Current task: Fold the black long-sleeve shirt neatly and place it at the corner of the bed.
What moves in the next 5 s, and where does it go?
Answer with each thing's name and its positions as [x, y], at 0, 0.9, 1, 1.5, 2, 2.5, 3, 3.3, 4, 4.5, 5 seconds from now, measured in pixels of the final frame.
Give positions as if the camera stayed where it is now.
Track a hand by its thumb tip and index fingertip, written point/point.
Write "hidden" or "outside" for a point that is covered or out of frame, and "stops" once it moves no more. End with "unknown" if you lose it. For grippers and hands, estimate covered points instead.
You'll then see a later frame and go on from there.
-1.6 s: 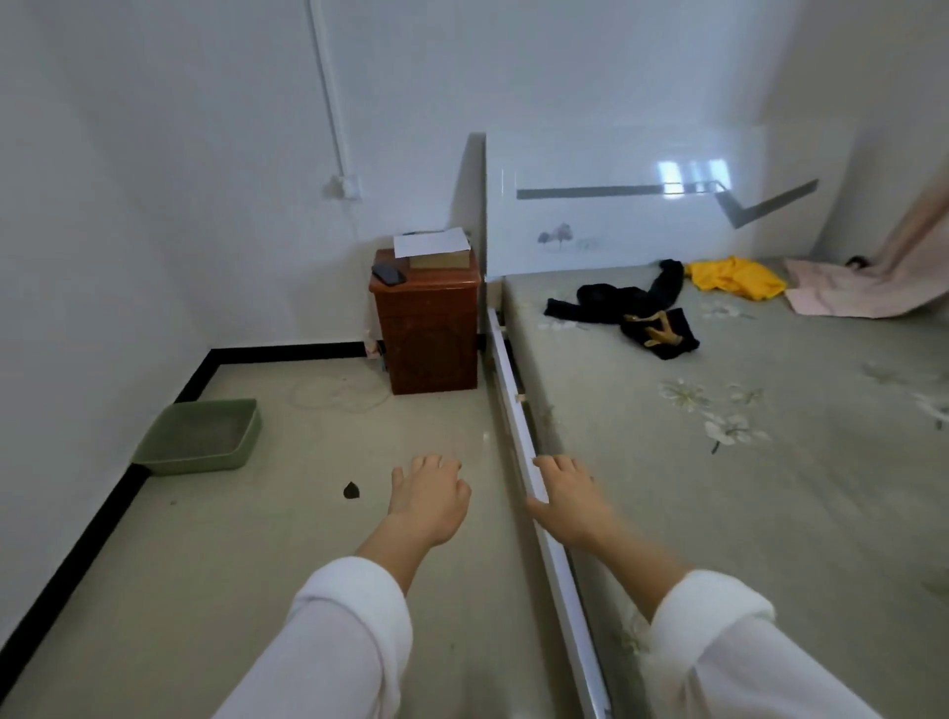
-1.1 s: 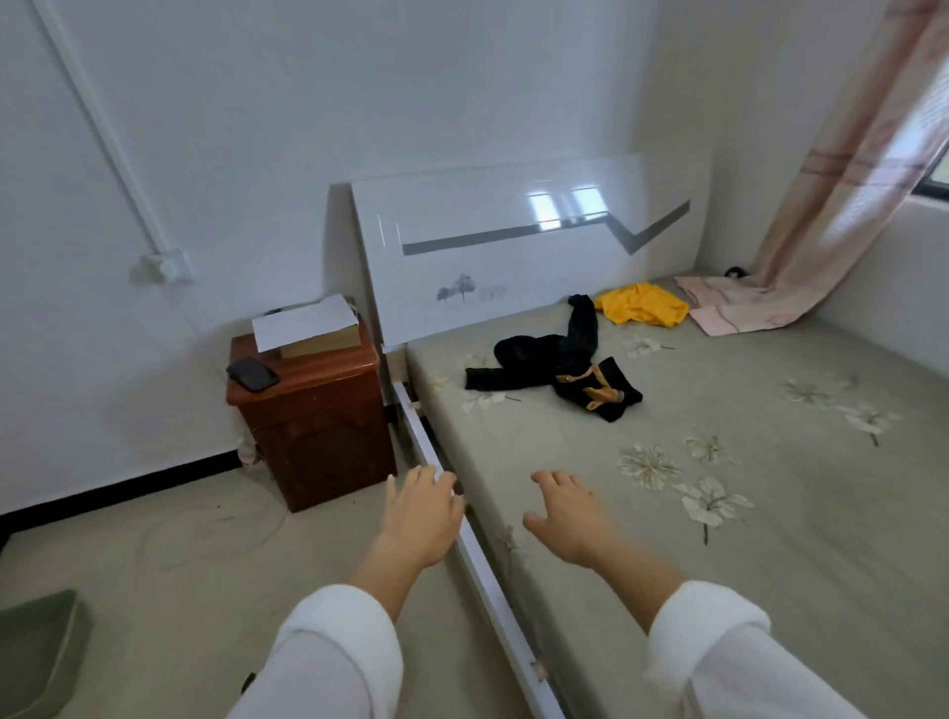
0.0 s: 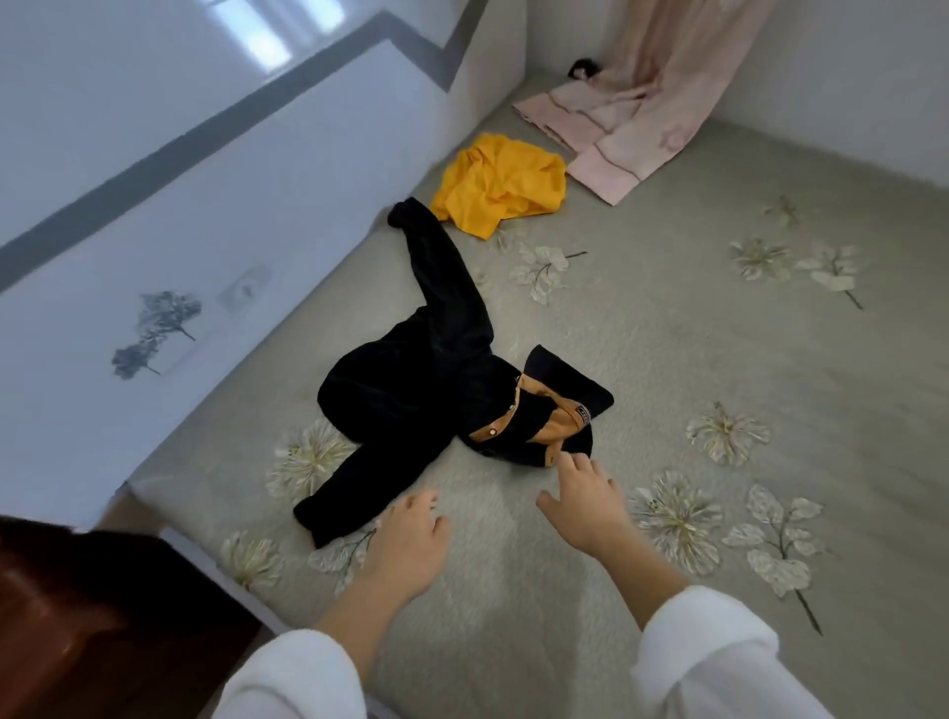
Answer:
black long-sleeve shirt: [442, 388] [445, 406] [447, 405] [472, 519] [653, 641] outside [891, 515] [831, 519] [713, 481] [917, 511] outside
left hand: [442, 511]/[435, 488] [450, 439]/[458, 451] [443, 451]/[457, 470] [477, 473]/[500, 460] [647, 332]/[632, 339] unknown
right hand: [540, 488]/[554, 455] [506, 472]/[504, 485] [515, 447]/[506, 463] [528, 427]/[511, 462] outside unknown

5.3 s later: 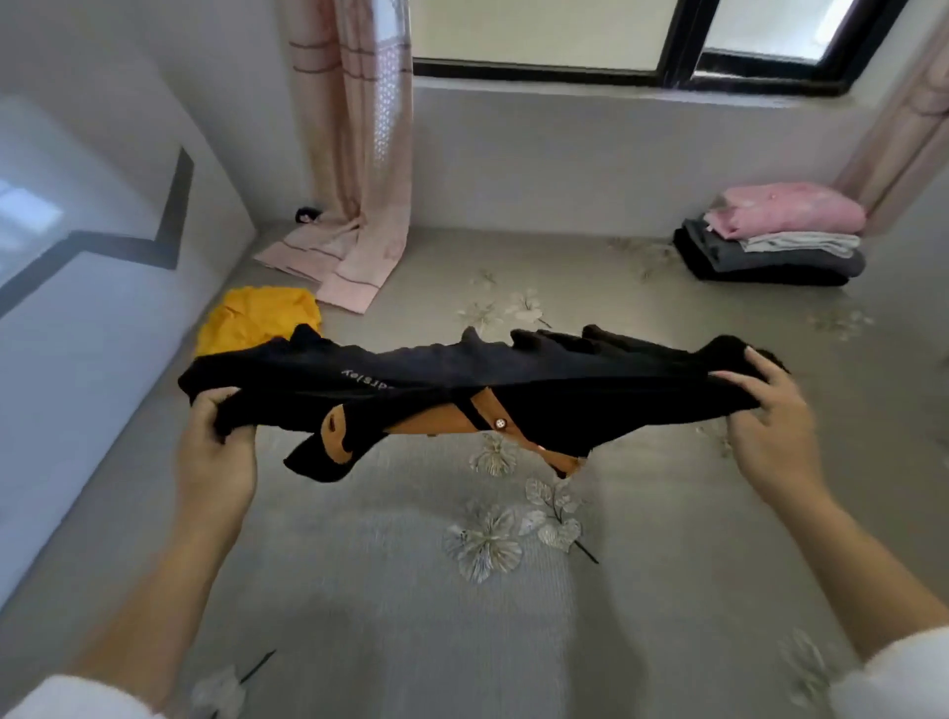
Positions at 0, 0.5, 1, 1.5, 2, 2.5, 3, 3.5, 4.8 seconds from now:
black long-sleeve shirt: [474, 383] [475, 523] [472, 516] [470, 528] [471, 546] [470, 542] [471, 519] [469, 504] [476, 524]
left hand: [248, 407]/[256, 390] [354, 653]/[307, 636] [397, 666]/[383, 634] [399, 656]/[386, 650] outside/[418, 694] [420, 472]/[425, 468] [429, 409]/[422, 399] [406, 396]/[407, 398] [442, 424]/[428, 404]
right hand: [740, 414]/[713, 372] [612, 626]/[630, 601] [509, 650]/[519, 635] [498, 643]/[499, 632] [492, 665]/[496, 660] [519, 488]/[519, 475] [532, 421]/[532, 407] [545, 412]/[544, 418] [554, 428]/[571, 412]

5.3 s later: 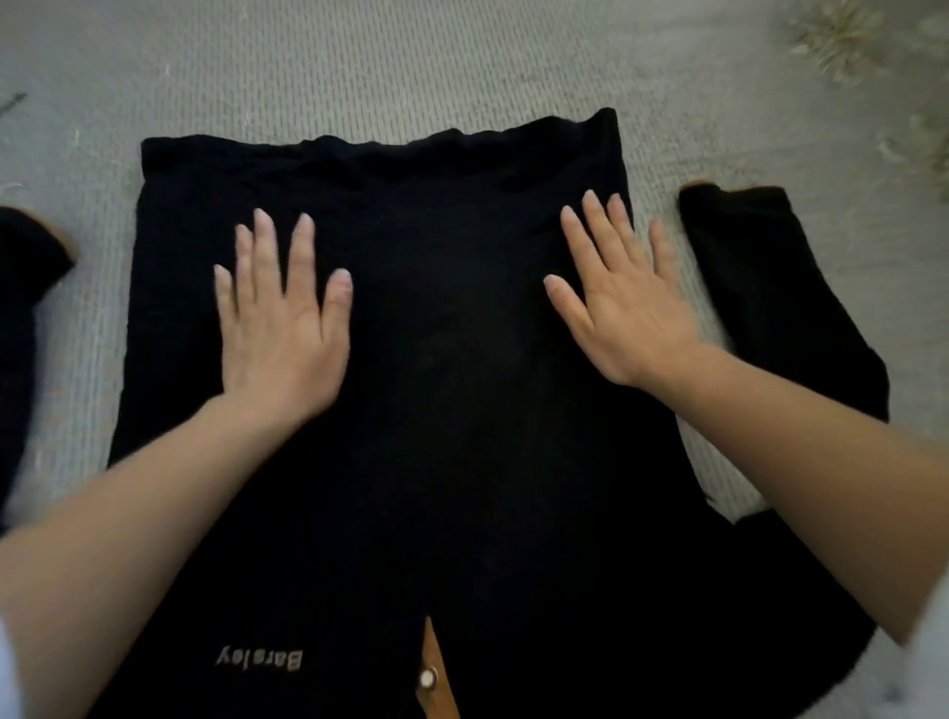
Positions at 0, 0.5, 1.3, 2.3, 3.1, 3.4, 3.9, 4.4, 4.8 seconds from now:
black long-sleeve shirt: [430, 445] [430, 445] [493, 563] [421, 472] [412, 494] [417, 494] [417, 494] [314, 566] [441, 474]
left hand: [341, 276]/[297, 221] [695, 587]/[666, 491] [780, 682]/[715, 553] [321, 352]/[313, 363] [315, 330]/[280, 260] [263, 424]/[246, 353] outside outside [284, 598]/[289, 531]
right hand: [552, 276]/[573, 208] [881, 423]/[919, 411] outside [561, 523]/[565, 459] [515, 552]/[508, 461] [458, 573]/[467, 478] [226, 660]/[227, 553] [229, 658]/[227, 554] [390, 515]/[384, 462]

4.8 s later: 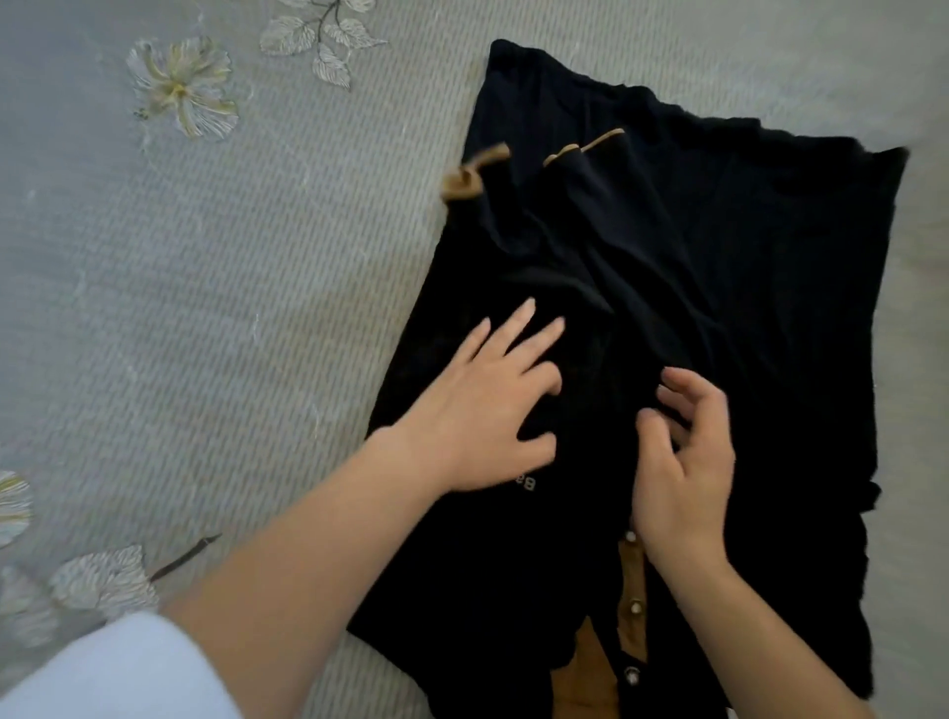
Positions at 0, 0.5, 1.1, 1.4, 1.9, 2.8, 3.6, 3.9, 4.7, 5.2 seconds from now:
black long-sleeve shirt: [638, 400] [631, 391] [631, 390] [630, 391] [613, 412] [635, 475] [674, 653] [620, 540] [618, 530] [603, 516]
left hand: [554, 430]/[557, 387] [463, 456]/[449, 370] [462, 460]/[455, 380] [461, 460]/[474, 391] [473, 548]/[517, 494] [451, 644]/[489, 599] [497, 599]/[528, 663] [498, 452]/[473, 471] [569, 647]/[572, 557] [683, 696]/[665, 595]
right hand: [647, 404]/[662, 363] [570, 242]/[584, 250] [726, 204]/[756, 204] [769, 274]/[780, 261] [664, 492]/[667, 427] [782, 695]/[724, 635] outside [791, 525]/[798, 505] [801, 576]/[803, 507] [836, 501]/[855, 478]

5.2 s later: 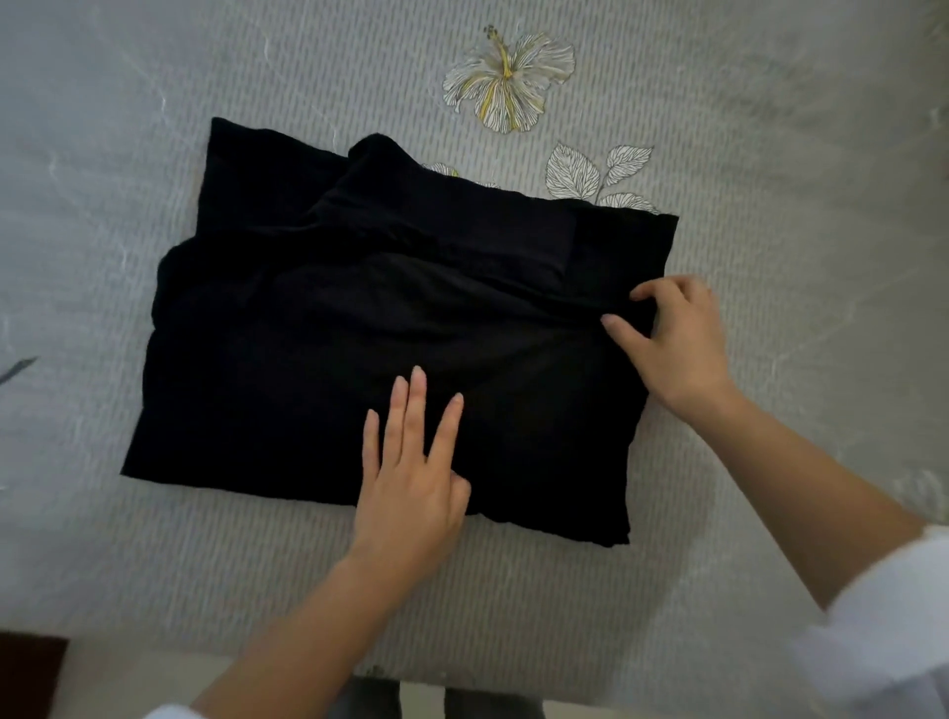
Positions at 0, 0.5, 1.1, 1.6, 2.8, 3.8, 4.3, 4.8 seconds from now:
black long-sleeve shirt: [408, 341] [404, 337] [282, 338] [270, 329] [223, 416] outside outside hidden
left hand: [451, 468]/[451, 397] [551, 527]/[565, 456] [240, 467]/[257, 399] [175, 483]/[204, 480] [136, 451]/[88, 412] [68, 660]/[74, 583] outside unknown
right hand: [607, 315]/[631, 298] [602, 320]/[639, 322] [353, 204]/[366, 139] [289, 311]/[295, 234] [282, 330]/[279, 273] outside/[666, 659] outside unknown

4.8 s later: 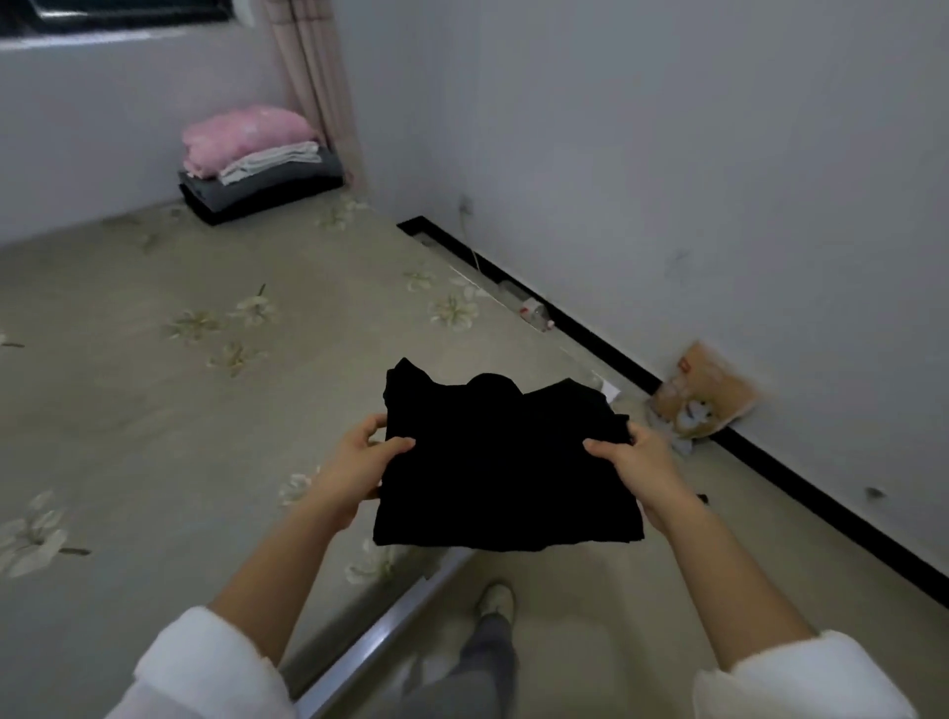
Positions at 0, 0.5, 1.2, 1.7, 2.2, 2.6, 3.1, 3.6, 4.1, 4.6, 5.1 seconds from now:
black long-sleeve shirt: [504, 464] [632, 299] [660, 209] [566, 167] [467, 124] [404, 104] [300, 89] [243, 113] [247, 126] stops
left hand: [405, 440]/[409, 422] [559, 270]/[566, 266] [610, 208]/[602, 204] [524, 167]/[515, 166] [429, 122]/[423, 120] [373, 105]/[368, 108] [258, 88]/[253, 87] [186, 109]/[179, 115] [233, 136]/[217, 135] [239, 128]/[223, 131] [330, 128]/[314, 138]
right hand: [583, 439]/[587, 425] [693, 285]/[697, 277] [696, 191]/[692, 184] [592, 149]/[587, 144] [484, 108]/[482, 102] [414, 86]/[411, 81] [320, 76]/[312, 70] [273, 99]/[274, 102] [263, 124]/[251, 116] [267, 120]/[255, 115] [345, 120]/[327, 116]

